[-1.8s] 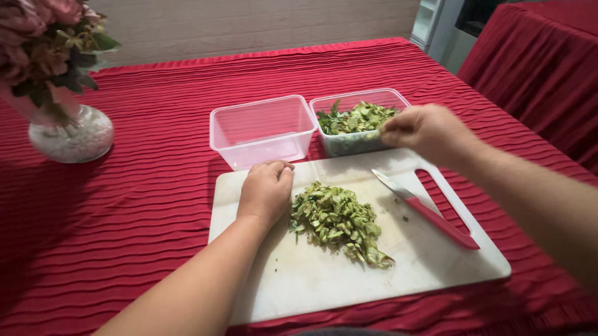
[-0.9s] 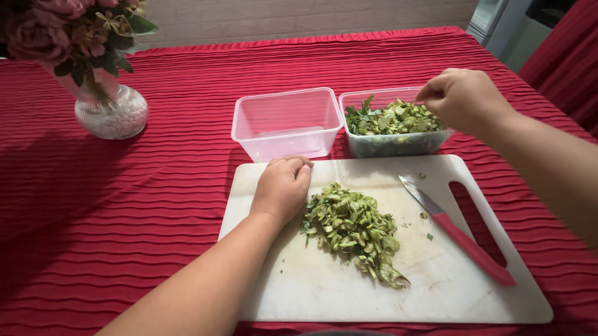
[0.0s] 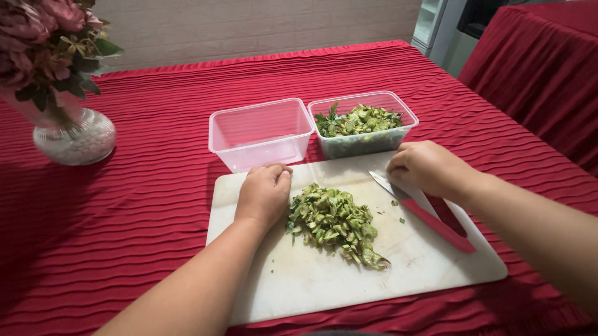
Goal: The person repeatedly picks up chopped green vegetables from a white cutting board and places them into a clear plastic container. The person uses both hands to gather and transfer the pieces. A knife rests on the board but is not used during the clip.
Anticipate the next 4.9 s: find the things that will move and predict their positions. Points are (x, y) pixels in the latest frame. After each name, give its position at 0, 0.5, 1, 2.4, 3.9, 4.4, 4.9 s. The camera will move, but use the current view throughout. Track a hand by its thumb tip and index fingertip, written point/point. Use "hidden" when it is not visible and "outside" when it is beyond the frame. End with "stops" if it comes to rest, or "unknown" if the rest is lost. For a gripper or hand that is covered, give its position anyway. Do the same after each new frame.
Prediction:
chopped green vegetables: (334, 222) (334, 222) (334, 222) (373, 140) (337, 223) (337, 223) (358, 198)
right hand: (395, 176)/(390, 170) (386, 126)/(383, 123) (374, 160)/(365, 154) (377, 153)/(369, 144) (349, 121)/(340, 117) (371, 200)/(339, 192) (363, 201)/(358, 195)

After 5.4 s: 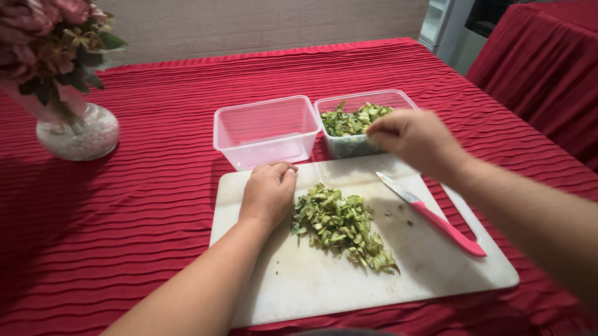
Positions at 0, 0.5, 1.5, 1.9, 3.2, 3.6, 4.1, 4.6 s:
chopped green vegetables: (371, 136) (363, 106) (339, 224) (339, 224) (339, 224) (372, 217) (402, 151) (383, 111)
left hand: (291, 170)/(294, 174) (292, 169)/(294, 173) (294, 170)/(296, 173) (292, 171)/(296, 173) (295, 178)/(297, 178) (293, 183)/(297, 180) stops
right hand: (373, 140)/(369, 133) (365, 100)/(361, 95) (407, 205)/(411, 195) (420, 208)/(415, 190) (382, 279)/(368, 235) (380, 233)/(380, 218) (400, 157)/(401, 161) (386, 113)/(386, 111)

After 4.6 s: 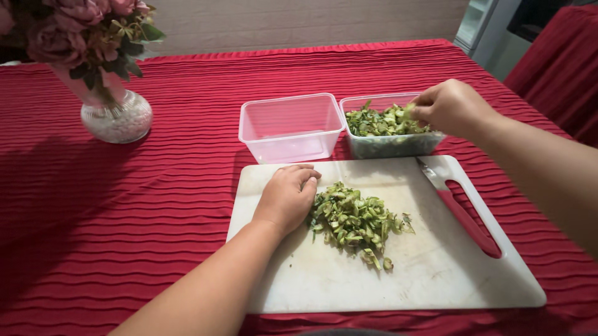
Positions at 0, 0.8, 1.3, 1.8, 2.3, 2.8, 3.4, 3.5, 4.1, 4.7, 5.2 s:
chopped green vegetables: (409, 112) (353, 220) (385, 209) (405, 122) (355, 222) (355, 222) (393, 214) (394, 211) (418, 115) (404, 108) (357, 221)
left hand: (312, 180)/(317, 178) (313, 180)/(318, 178) (314, 180)/(318, 180) (314, 179)/(319, 178) (311, 181)/(317, 179) (329, 174)/(331, 168) (332, 191)/(337, 185) (334, 188)/(338, 182) (374, 115)/(378, 109) (371, 123)/(372, 126) (344, 126)/(346, 108)
right hand: (412, 114)/(412, 112) (393, 204)/(354, 194) (394, 209)/(386, 201) (408, 129)/(407, 123) (398, 129)/(392, 118) (399, 239)/(380, 204) (401, 219)/(400, 212) (400, 214)/(401, 209) (418, 121)/(418, 118) (406, 111)/(401, 102) (402, 139)/(395, 131)

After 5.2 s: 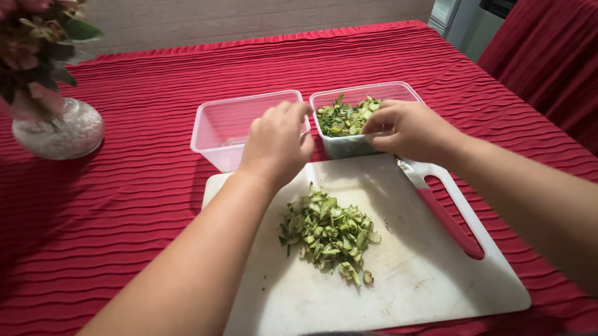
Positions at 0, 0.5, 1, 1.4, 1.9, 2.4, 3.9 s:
chopped green vegetables: (329, 233) (329, 233) (329, 233) (332, 229) (375, 202) (384, 136) (331, 237)
left hand: (308, 134)/(309, 113) (293, 144)/(292, 132) (289, 217)/(328, 199) (307, 215)/(313, 206) (307, 197)/(312, 187) (324, 133)/(330, 128) (341, 130)/(341, 127)
right hand: (373, 143)/(365, 134) (353, 149)/(346, 137) (363, 218)/(328, 208) (374, 242)/(356, 225) (379, 215)/(371, 203) (384, 145)/(376, 137) (378, 121)/(365, 113)

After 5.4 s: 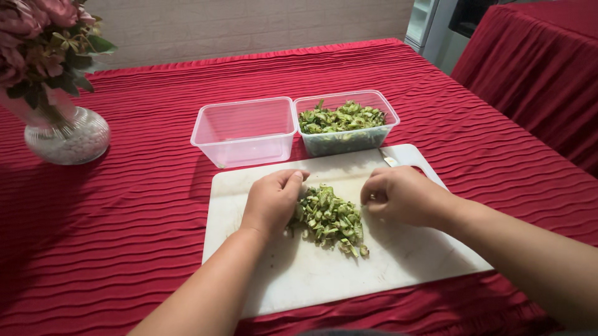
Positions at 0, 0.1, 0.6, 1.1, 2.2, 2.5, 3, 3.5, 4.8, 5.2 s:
chopped green vegetables: (330, 218) (368, 199) (377, 112) (327, 219) (327, 219) (338, 196) (362, 172) (359, 106) (329, 221) (352, 196)
right hand: (369, 209)/(365, 203) (372, 205)/(370, 199) (380, 112)/(377, 108) (371, 115)/(363, 106) (351, 199)/(314, 186) (346, 201)/(337, 192) (366, 174)/(361, 171) (362, 114)/(360, 109) (361, 200)/(336, 192) (355, 202)/(357, 198)

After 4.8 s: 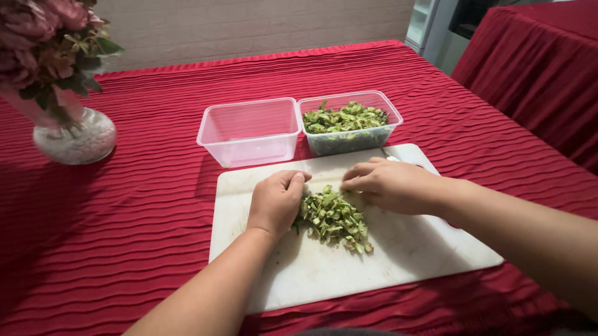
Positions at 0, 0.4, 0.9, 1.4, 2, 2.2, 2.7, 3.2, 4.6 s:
chopped green vegetables: (333, 218) (355, 194) (371, 123) (377, 115) (333, 219) (333, 219) (357, 192) (369, 129) (333, 221)
left hand: (300, 174)/(306, 177) (300, 174)/(306, 177) (300, 172)/(307, 175) (301, 174)/(307, 175) (300, 174)/(308, 176) (300, 174)/(308, 177) (300, 174)/(308, 176) (300, 173)/(308, 175) (293, 203)/(309, 192)
right hand: (364, 197)/(339, 190) (357, 200)/(359, 196) (373, 125)/(370, 120) (380, 120)/(377, 118) (352, 189)/(323, 183) (358, 205)/(326, 191) (360, 198)/(358, 194) (374, 132)/(368, 127) (376, 210)/(354, 188)

